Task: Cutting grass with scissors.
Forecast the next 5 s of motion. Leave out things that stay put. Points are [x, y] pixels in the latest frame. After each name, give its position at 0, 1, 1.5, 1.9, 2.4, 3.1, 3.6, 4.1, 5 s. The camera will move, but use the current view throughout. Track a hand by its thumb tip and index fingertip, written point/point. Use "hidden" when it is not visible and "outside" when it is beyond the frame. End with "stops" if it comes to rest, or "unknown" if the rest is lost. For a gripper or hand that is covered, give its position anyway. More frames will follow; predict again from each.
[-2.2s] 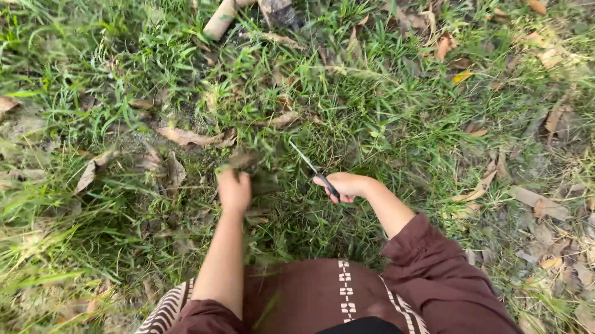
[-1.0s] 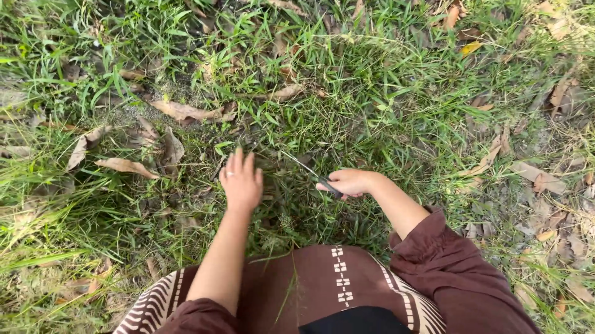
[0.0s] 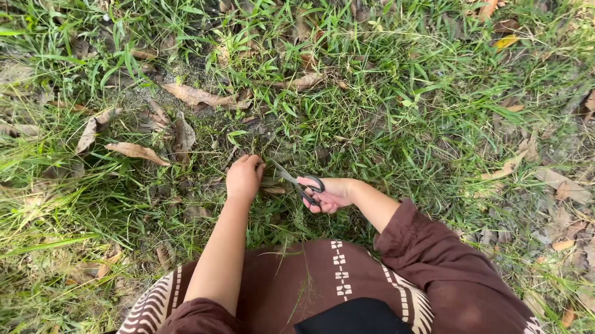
black-handled scissors: [297, 184] [290, 174] [291, 173] [278, 166] [306, 175] [287, 184] [292, 169] [298, 189] [327, 179]
left hand: [262, 165]/[258, 164] [259, 169]/[256, 167] [258, 174]/[256, 169] [265, 174]/[262, 171] [266, 176]/[255, 167] [264, 173]/[257, 170] [247, 161]/[244, 162] [182, 149]/[138, 139] [283, 161]/[280, 158]
right hand: [299, 178]/[309, 206] [286, 174]/[307, 192] [291, 175]/[312, 191] [280, 167]/[301, 183] [306, 173]/[329, 191] [289, 176]/[304, 201] [293, 172]/[311, 188] [297, 196]/[320, 201] [339, 201]/[352, 181]

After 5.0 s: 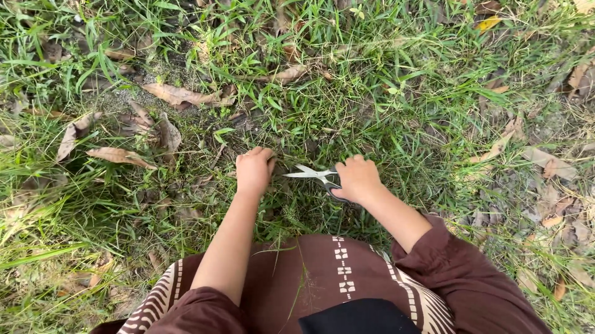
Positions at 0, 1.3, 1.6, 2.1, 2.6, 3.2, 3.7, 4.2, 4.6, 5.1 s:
black-handled scissors: [319, 174] [294, 164] [294, 165] [334, 143] [307, 173] [284, 169] [301, 158] [290, 169] [276, 167] [270, 169]
left hand: [273, 159]/[270, 157] [278, 164]/[277, 160] [280, 153]/[279, 150] [145, 150]/[91, 161] [267, 184]/[244, 160] [260, 174]/[258, 171] [184, 155]/[154, 144] [236, 169]/[232, 168] [244, 168]/[238, 169] [249, 160]/[242, 162]
right hand: [332, 195]/[344, 175] [308, 180]/[318, 159] [308, 180]/[318, 164] [332, 164]/[353, 161] [324, 187]/[332, 168] [301, 181]/[306, 161] [307, 174]/[322, 166] [305, 184]/[313, 166] [296, 181]/[302, 159] [287, 182]/[293, 165]

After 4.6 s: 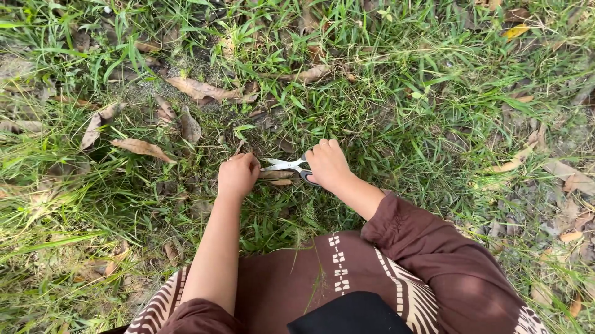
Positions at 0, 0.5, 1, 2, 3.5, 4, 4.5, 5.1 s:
black-handled scissors: [291, 165] [284, 166] [313, 159] [362, 156] [357, 120] [350, 118] [367, 125] [340, 118]
left hand: [258, 165]/[252, 165] [264, 157]/[257, 159] [202, 143]/[176, 129] [203, 146]/[169, 138] [322, 160]/[319, 140] [327, 162]/[325, 141] [321, 161]/[318, 142] [319, 162]/[317, 143]
right hand: [310, 180]/[317, 158] [301, 180]/[307, 164] [316, 178]/[339, 179] [358, 168]/[375, 180] [361, 141]/[381, 125] [354, 138]/[374, 126] [365, 147]/[388, 134] [347, 135]/[363, 129]

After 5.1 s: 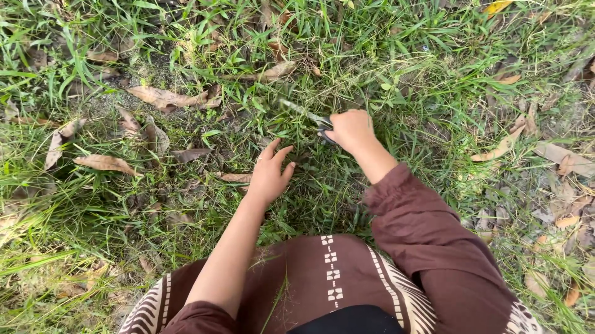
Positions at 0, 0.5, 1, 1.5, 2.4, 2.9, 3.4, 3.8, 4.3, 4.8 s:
black-handled scissors: [314, 118] [353, 137] [323, 130] [322, 130] [301, 128] [378, 96] [353, 133] [356, 138] [330, 129] [322, 133]
left hand: [293, 165]/[290, 146] [297, 168]/[295, 157] [294, 166]/[294, 161] [290, 164]/[290, 158] [290, 165]/[291, 158] [287, 163]/[288, 154] [307, 174]/[304, 152] [300, 173]/[297, 170] stops
right hand: [323, 135]/[339, 127] [358, 164]/[377, 136] [333, 151]/[349, 127] [332, 148]/[346, 130] [311, 143]/[323, 132] [365, 112]/[380, 133] [351, 156]/[375, 154] [372, 155]/[384, 133] [350, 143]/[354, 117] [336, 145]/[343, 127]

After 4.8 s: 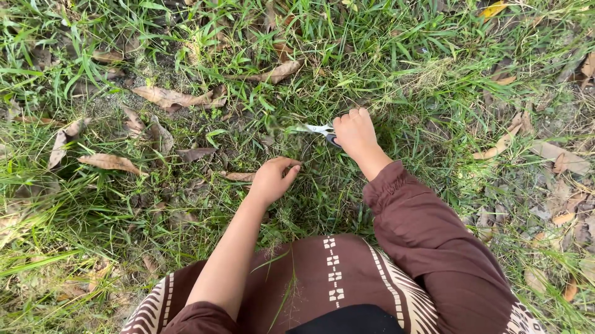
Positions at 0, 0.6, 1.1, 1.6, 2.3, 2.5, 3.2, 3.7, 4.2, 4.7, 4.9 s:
black-handled scissors: [322, 130] [306, 131] [312, 190] [355, 160] [366, 183] [362, 185] [342, 163] [325, 185] [345, 195] [331, 171] [319, 168]
left hand: [297, 168]/[298, 164] [298, 170]/[299, 166] [252, 131]/[248, 117] [309, 186]/[309, 177] [313, 175]/[317, 150] [322, 189]/[324, 170] [318, 181]/[315, 157] [289, 156]/[290, 157] [295, 176]/[297, 166] [264, 153]/[247, 129] [269, 150]/[245, 123]
right hand: [336, 142]/[343, 124] [320, 144]/[329, 132] [325, 200]/[331, 186] [353, 177]/[376, 183] [363, 196]/[379, 207] [362, 190]/[378, 208] [340, 168]/[361, 186] [324, 197]/[348, 203] [347, 209]/[365, 207] [337, 191]/[355, 179] [333, 186]/[345, 166]

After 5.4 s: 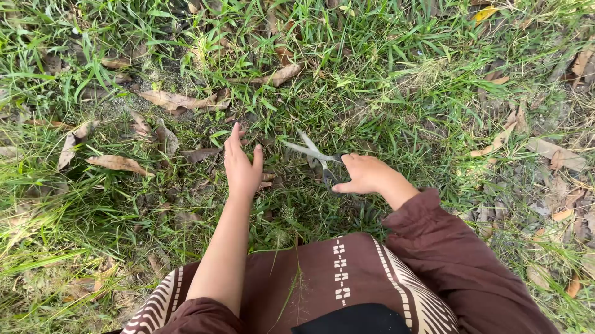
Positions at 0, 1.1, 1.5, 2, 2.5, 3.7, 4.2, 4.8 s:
black-handled scissors: [320, 157] [312, 170] [317, 172] [336, 164] [301, 156] [431, 134] [372, 197] [398, 185]
left hand: [258, 147]/[235, 123] [254, 145]/[231, 122] [254, 146]/[232, 123] [273, 162]/[268, 141] [286, 170]/[284, 169] [365, 220]/[369, 200] [354, 137]/[358, 127] [347, 142]/[352, 133]
right hand: [338, 191]/[349, 165] [325, 191]/[340, 172] [330, 186]/[339, 175] [346, 182]/[360, 181] [309, 170]/[325, 170] [430, 137]/[421, 153] [381, 212]/[387, 207] [406, 190]/[399, 209]

